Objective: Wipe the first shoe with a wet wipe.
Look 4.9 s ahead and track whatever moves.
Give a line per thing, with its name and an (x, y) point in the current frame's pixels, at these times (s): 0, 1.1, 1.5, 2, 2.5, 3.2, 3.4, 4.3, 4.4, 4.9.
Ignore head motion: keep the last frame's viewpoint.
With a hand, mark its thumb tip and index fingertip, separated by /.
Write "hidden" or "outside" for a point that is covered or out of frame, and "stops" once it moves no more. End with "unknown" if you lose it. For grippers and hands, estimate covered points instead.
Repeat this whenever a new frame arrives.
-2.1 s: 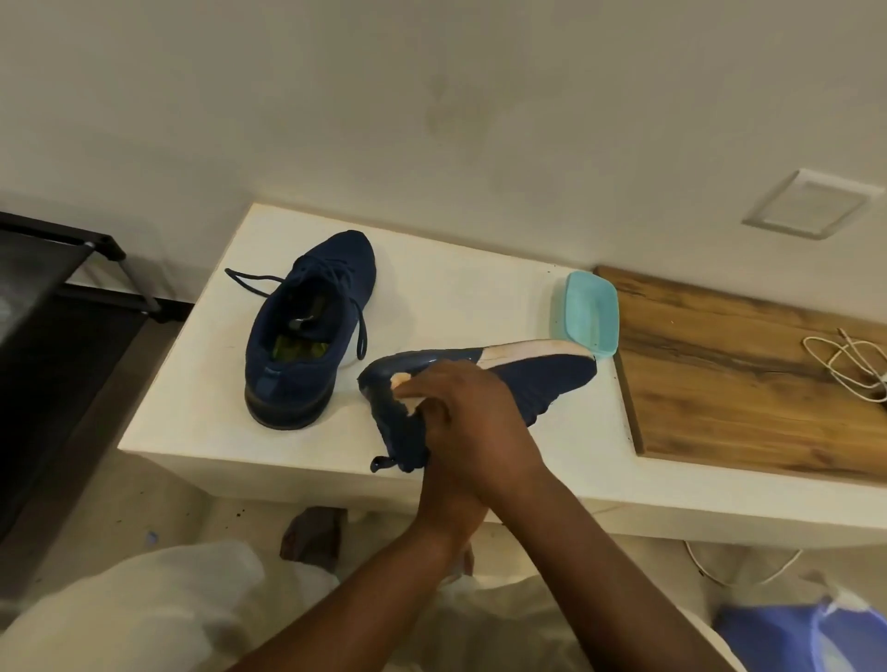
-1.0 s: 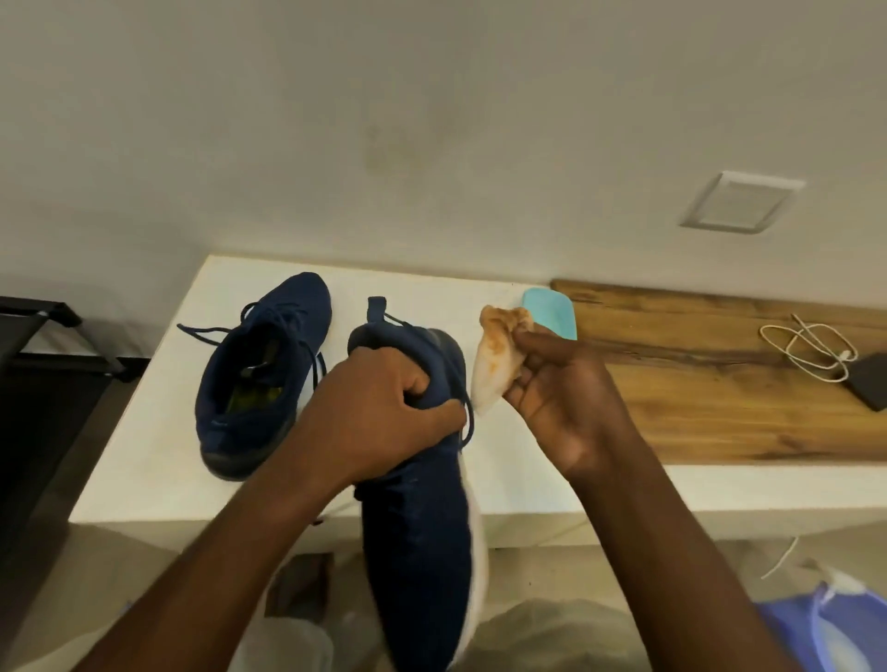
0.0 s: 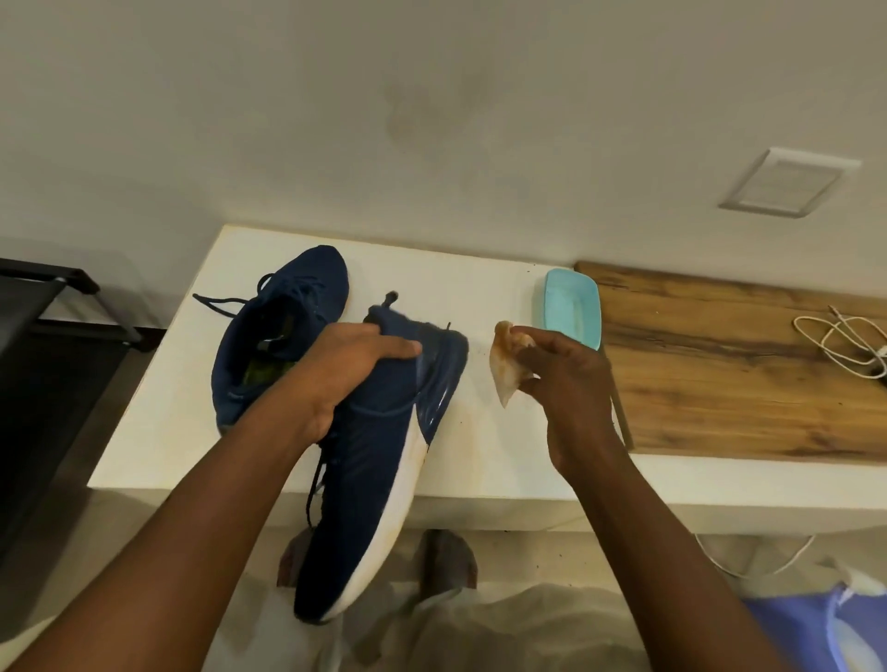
navy blue sneaker: (381, 454) (421, 348) (458, 366) (502, 371) (482, 309) (440, 395) (432, 392) (396, 400) stops
stained wet wipe: (507, 360) (463, 254) (507, 270) (561, 300) (537, 320) (470, 395) (469, 375) (490, 337) (488, 344) (477, 334)
left hand: (423, 349)/(411, 358) (430, 240)/(446, 247) (496, 318)/(516, 310) (550, 306)/(527, 331) (497, 331)/(480, 287) (446, 439)/(414, 377) (416, 469)/(412, 401) (413, 371)/(386, 373) (411, 366)/(380, 361) (416, 368)/(368, 343)
right hand: (519, 332)/(530, 327) (463, 314)/(469, 238) (538, 267)/(487, 282) (581, 290)/(549, 298) (552, 335)/(531, 285) (488, 392)/(467, 385) (486, 368)/(467, 360) (498, 322)/(498, 313) (494, 326)/(494, 313) (485, 314)/(492, 314)

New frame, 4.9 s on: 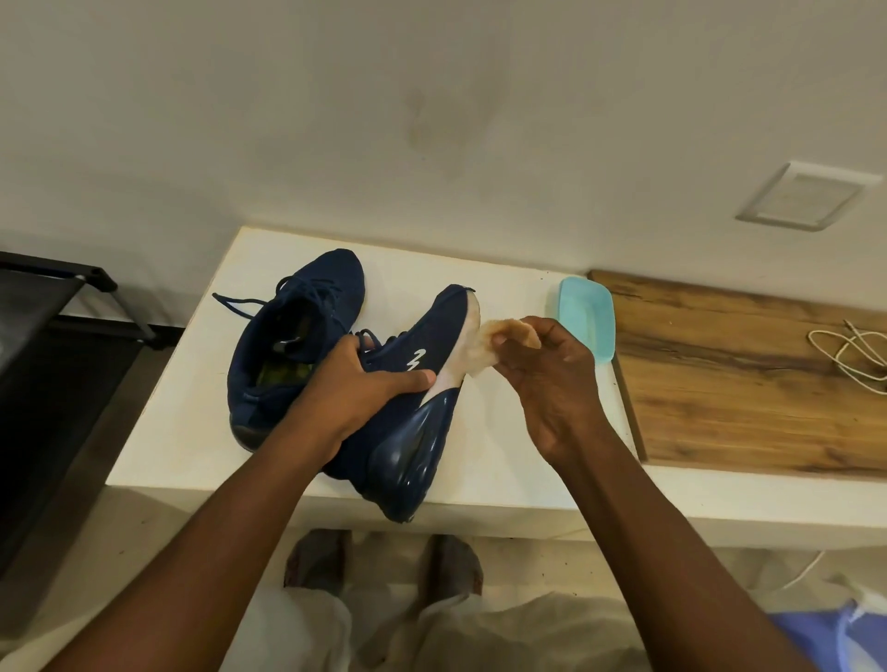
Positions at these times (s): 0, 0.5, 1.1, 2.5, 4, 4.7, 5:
navy blue sneaker: (409, 405) (411, 405) (413, 404) (424, 403) (444, 410) (444, 414) (436, 413)
stained wet wipe: (496, 342) (460, 391) (463, 374) (474, 307) (466, 380) (477, 342) (452, 380)
left hand: (434, 375)/(385, 349) (440, 369)/(384, 340) (445, 370)/(398, 340) (454, 379)/(425, 351) (436, 367)/(446, 337) (437, 347)/(454, 338) (427, 349)/(447, 337)
right hand: (504, 323)/(511, 323) (450, 396)/(452, 400) (458, 364)/(466, 348) (477, 298)/(466, 296) (478, 373)/(457, 362) (491, 346)/(472, 335) (452, 383)/(427, 368)

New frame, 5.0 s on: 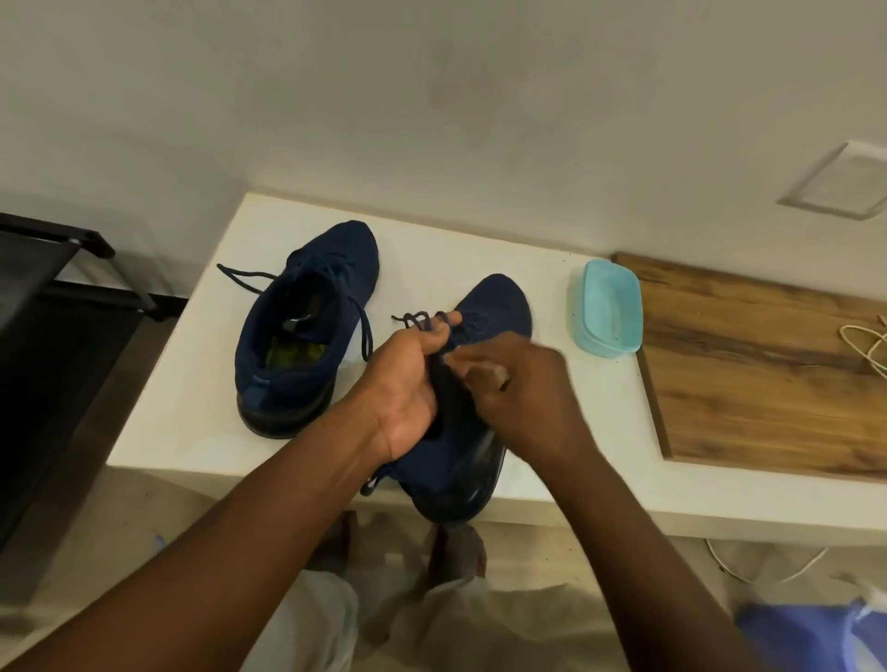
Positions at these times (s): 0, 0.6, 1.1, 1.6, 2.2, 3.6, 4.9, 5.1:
navy blue sneaker: (457, 402) (455, 403) (449, 406) (460, 404) (460, 403) (461, 400) (488, 410) (483, 406)
stained wet wipe: (478, 369) (473, 346) (448, 370) (514, 363) (486, 373) (505, 344) (526, 353) (510, 351)
left hand: (450, 333)/(471, 321) (454, 326)/(470, 318) (455, 311)/(474, 318) (471, 353)/(475, 318) (459, 357)/(471, 319) (448, 348)/(466, 322) (496, 353)/(490, 390) (474, 345)/(497, 365)
right hand: (478, 371)/(451, 355) (483, 350)/(455, 339) (466, 378)/(439, 367) (516, 363)/(503, 349) (488, 384)/(465, 364) (516, 354)/(501, 346) (528, 344)/(522, 332) (514, 347)/(501, 331)

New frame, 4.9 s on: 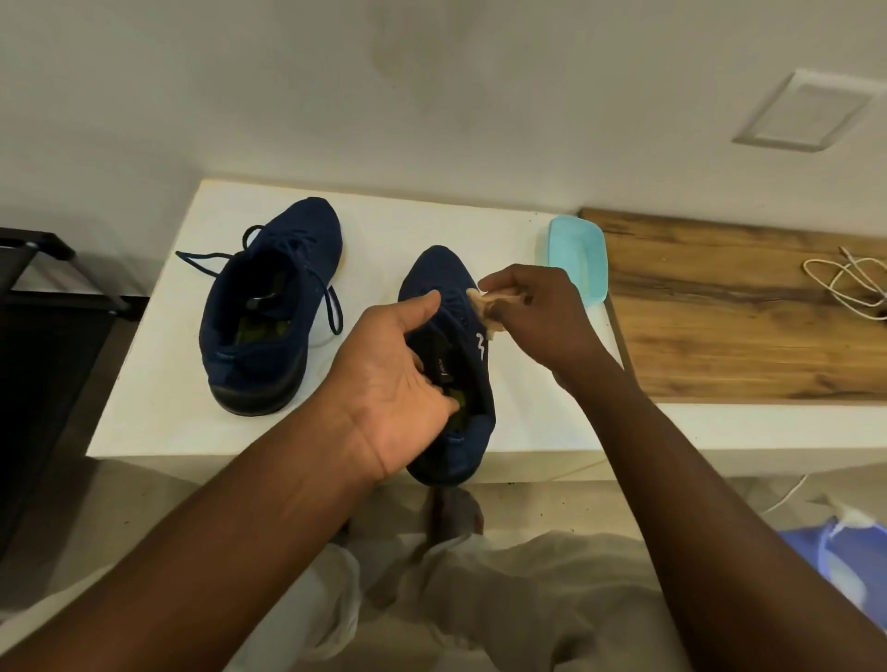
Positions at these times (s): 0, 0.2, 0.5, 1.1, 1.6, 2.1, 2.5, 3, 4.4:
navy blue sneaker: (450, 363) (448, 361) (447, 366) (467, 357) (457, 375) (445, 377) (440, 380) (442, 381) (443, 360)
stained wet wipe: (488, 308) (472, 307) (448, 349) (476, 310) (504, 304) (482, 308) (481, 296) (488, 310) (453, 284)
left hand: (450, 305)/(454, 345) (432, 302)/(460, 321) (412, 289)/(459, 302) (477, 337)/(491, 332) (486, 322)/(490, 335) (444, 360)/(463, 300) (422, 386)/(461, 304) (420, 353)/(456, 303) (423, 318)/(449, 303)
right hand: (489, 299)/(482, 288) (476, 303)/(461, 288) (455, 357)/(435, 350) (483, 309)/(469, 311) (500, 303)/(499, 297) (477, 312)/(462, 297) (492, 297)/(477, 289) (502, 282)/(512, 267) (476, 288)/(449, 282)

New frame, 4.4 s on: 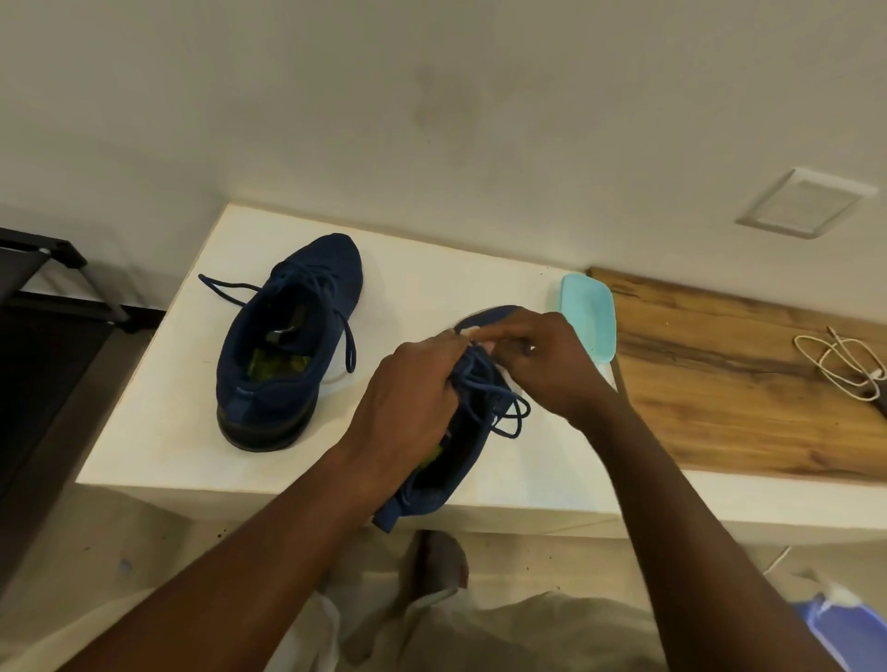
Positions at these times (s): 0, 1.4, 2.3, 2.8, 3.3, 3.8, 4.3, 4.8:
navy blue sneaker: (462, 413) (461, 390) (458, 398) (457, 398) (467, 386) (474, 394) (458, 389) (455, 400)
stained wet wipe: (475, 337) (483, 348) (457, 357) (468, 365) (518, 309) (531, 317) (521, 320) (477, 341)
left hand: (446, 369)/(471, 356) (455, 402)/(458, 344) (449, 387)/(449, 368) (449, 395)/(450, 365) (459, 400)/(456, 352) (471, 410)/(470, 340) (450, 422)/(416, 330) (433, 423)/(417, 338)
right hand: (498, 343)/(471, 334) (491, 348)/(479, 340) (468, 345)/(453, 345) (479, 358)/(461, 363) (546, 325)/(519, 309) (564, 333)/(538, 306) (554, 337)/(535, 314) (502, 343)/(495, 343)

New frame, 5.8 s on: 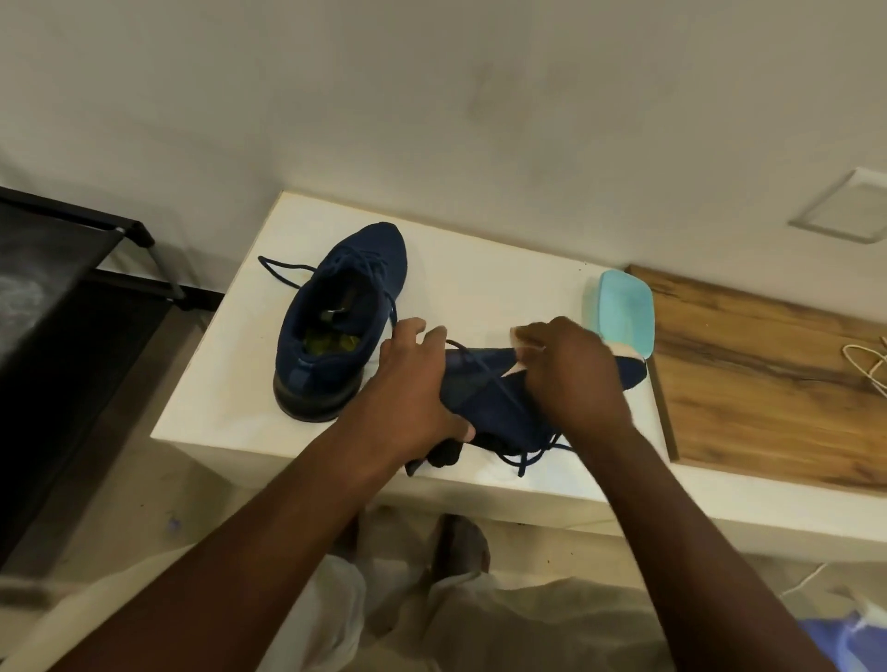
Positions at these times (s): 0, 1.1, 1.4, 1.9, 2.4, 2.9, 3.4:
navy blue sneaker: (499, 395) (534, 391) (519, 398) (507, 373) (501, 364) stops
stained wet wipe: (520, 339) (586, 345) (603, 347) (589, 338) (575, 324) (546, 309) (535, 351)
left hand: (475, 428)/(446, 326) (472, 427)/(447, 327) (491, 427)/(485, 327) (484, 394)/(473, 360) (479, 360)/(496, 319) (472, 360)/(489, 328) (476, 336)/(490, 318)
right hand: (536, 351)/(520, 346) (455, 415)/(443, 414) (623, 347)/(613, 339) (594, 343)/(595, 323) (585, 323)/(580, 313) (566, 331)/(554, 324) (555, 345)/(541, 331)

